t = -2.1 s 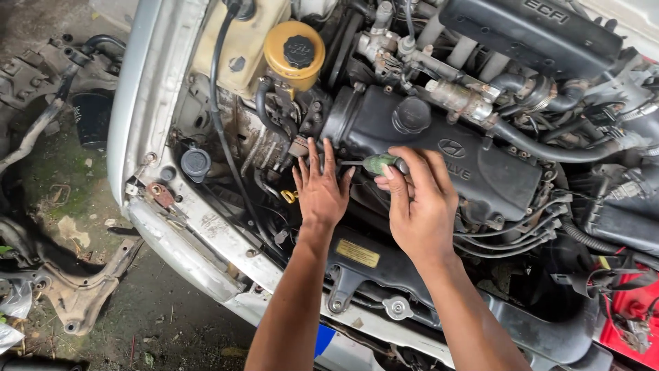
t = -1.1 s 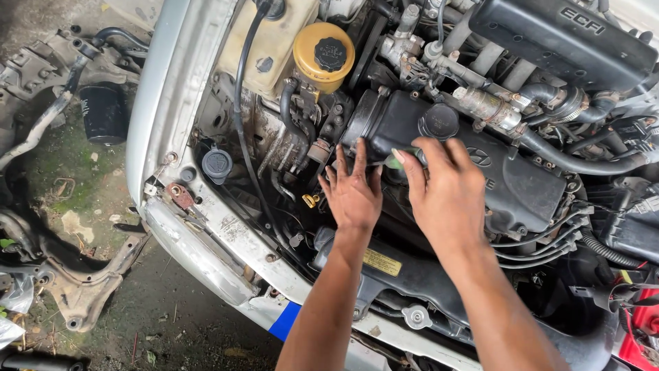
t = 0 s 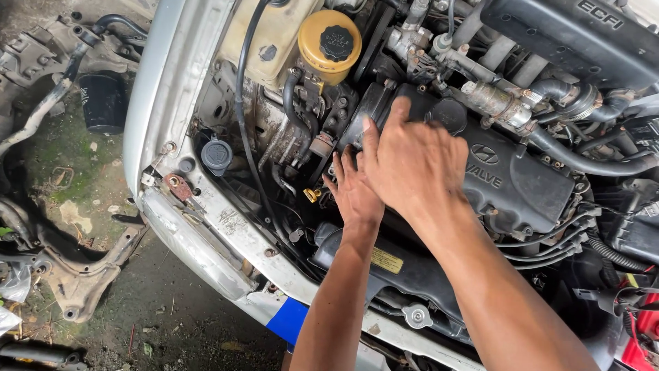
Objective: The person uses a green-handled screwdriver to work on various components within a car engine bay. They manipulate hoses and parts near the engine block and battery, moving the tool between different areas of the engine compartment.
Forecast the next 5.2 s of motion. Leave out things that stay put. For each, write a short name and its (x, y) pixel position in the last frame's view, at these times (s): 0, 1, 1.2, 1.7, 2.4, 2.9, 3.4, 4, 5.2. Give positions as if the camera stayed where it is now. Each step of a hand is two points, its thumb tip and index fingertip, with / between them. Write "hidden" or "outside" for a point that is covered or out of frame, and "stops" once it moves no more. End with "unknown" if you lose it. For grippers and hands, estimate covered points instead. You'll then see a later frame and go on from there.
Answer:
green-handled screwdriver: hidden (388, 158) (387, 158) (386, 160) (394, 160) (391, 163) (396, 155) (404, 149) (398, 133)
left hand: (370, 171)/(365, 160) (370, 172)/(368, 164) (371, 169)/(368, 162) (368, 168)/(367, 160) (367, 168)/(365, 162) (369, 169)/(366, 164) (366, 168)/(363, 162) (380, 165)/(360, 160) (377, 153)/(369, 121)
right hand: (366, 131)/(401, 131) (393, 138)/(428, 138) (396, 142)/(422, 133) (388, 141)/(423, 146) (402, 135)/(429, 139) (396, 146)/(422, 136) (390, 159)/(404, 151) (412, 143)/(422, 139) (399, 104)/(436, 112)

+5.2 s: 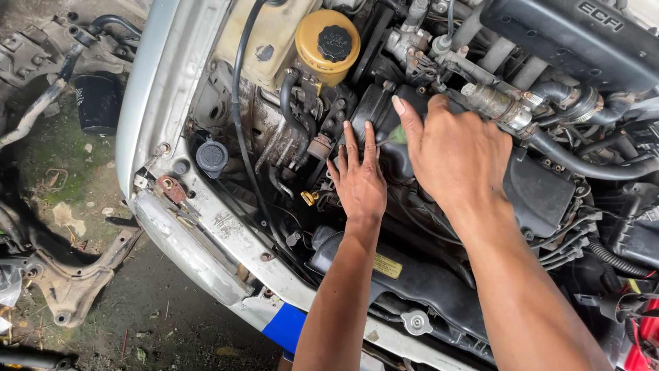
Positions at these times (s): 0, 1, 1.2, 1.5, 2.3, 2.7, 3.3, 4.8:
right hand: (399, 105)/(437, 114) (393, 95)/(416, 107) (379, 93)/(420, 91) (377, 106)/(414, 103) (382, 105)/(421, 98) (392, 101)/(411, 95) (394, 103)/(426, 96) (401, 113)/(411, 81)

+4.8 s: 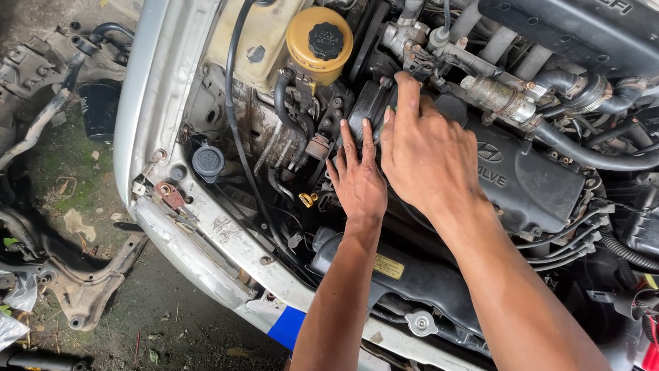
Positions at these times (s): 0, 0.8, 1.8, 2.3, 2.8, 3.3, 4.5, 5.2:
green-handled screwdriver: hidden (404, 111) (405, 64) (365, 81) (360, 71) (353, 53) hidden (364, 56)
left hand: (372, 158)/(367, 121) (370, 162)/(365, 121) (376, 166)/(336, 133) (339, 119)/(331, 98) (370, 96)/(339, 90) (364, 89)/(339, 84) (362, 85)/(342, 78) (363, 80)/(345, 76)
right hand: (392, 112)/(402, 78) (383, 103)/(408, 117) (421, 33)/(443, 51) (368, 65)/(387, 65) (365, 53)/(385, 56) (360, 43)/(370, 38) (360, 24)/(371, 29) (365, 23)/(388, 24)

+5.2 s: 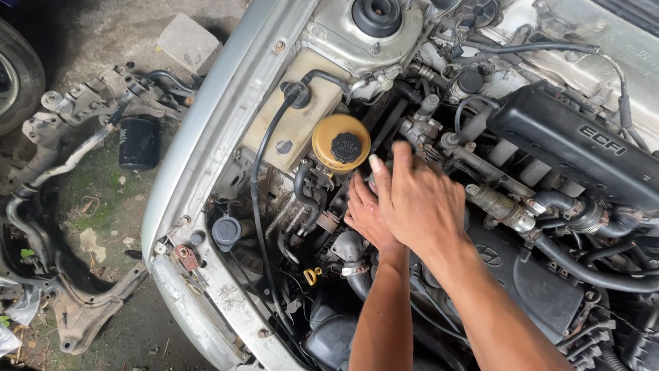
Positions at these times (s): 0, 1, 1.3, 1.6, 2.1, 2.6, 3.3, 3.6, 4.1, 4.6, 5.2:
green-handled screwdriver: (373, 185) (374, 177) (373, 178) (372, 175) (367, 180) (363, 180) (367, 176) (365, 178) (365, 179) (369, 173) (444, 183)
left hand: (372, 181)/(357, 173) (371, 182)/(359, 173) (372, 183)/(359, 173) (373, 182)/(358, 172) (371, 184)/(358, 172) (375, 182)/(358, 173) (373, 183)/(357, 171) (373, 184)/(356, 172) (373, 181)/(358, 171) (373, 182)/(359, 171) (393, 184)/(370, 160)
right hand: (376, 166)/(396, 159) (373, 156)/(409, 160) (380, 163)/(400, 159) (383, 168)/(393, 163) (367, 162)/(398, 160) (361, 162)/(389, 151) (370, 160)/(397, 158) (368, 166)/(398, 164) (362, 166)/(392, 164) (374, 156)/(403, 154) (464, 174)/(468, 174)

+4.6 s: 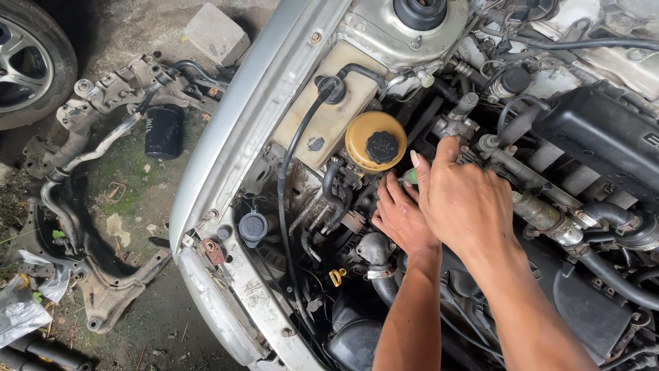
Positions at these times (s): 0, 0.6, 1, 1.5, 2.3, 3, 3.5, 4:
green-handled screwdriver: (410, 176) (496, 192) (558, 170) (546, 153) (538, 115) (560, 117) (566, 121) (557, 127)
left hand: (407, 184)/(392, 172) (429, 187)/(406, 161) (474, 166)/(456, 147) (472, 162)/(469, 148) stops
right hand: (418, 159)/(448, 158) (522, 184)/(524, 184) (582, 166)/(592, 168) (554, 151)/(583, 154) (548, 106)/(554, 83) (550, 118)/(584, 91) (590, 118)/(596, 85) (564, 120)/(579, 94)

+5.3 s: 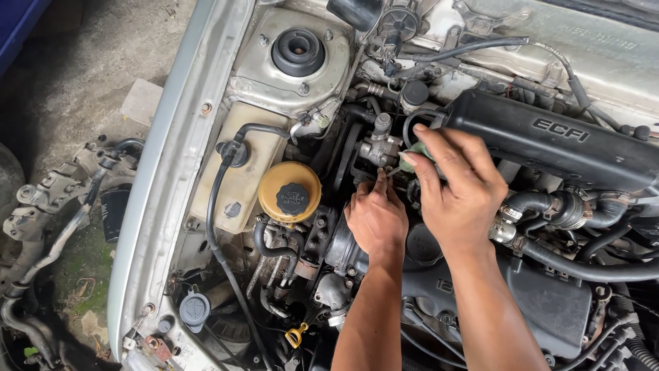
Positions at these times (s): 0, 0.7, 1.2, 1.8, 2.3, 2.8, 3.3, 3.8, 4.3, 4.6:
right hand: (407, 150)/(422, 128) (395, 153)/(402, 134) (388, 160)/(417, 126) (410, 146)/(402, 121) (412, 160)/(410, 126) (394, 156)/(408, 127) (421, 146)/(423, 117) (413, 156)/(401, 122) (405, 152)/(415, 132) (398, 160)/(409, 145)

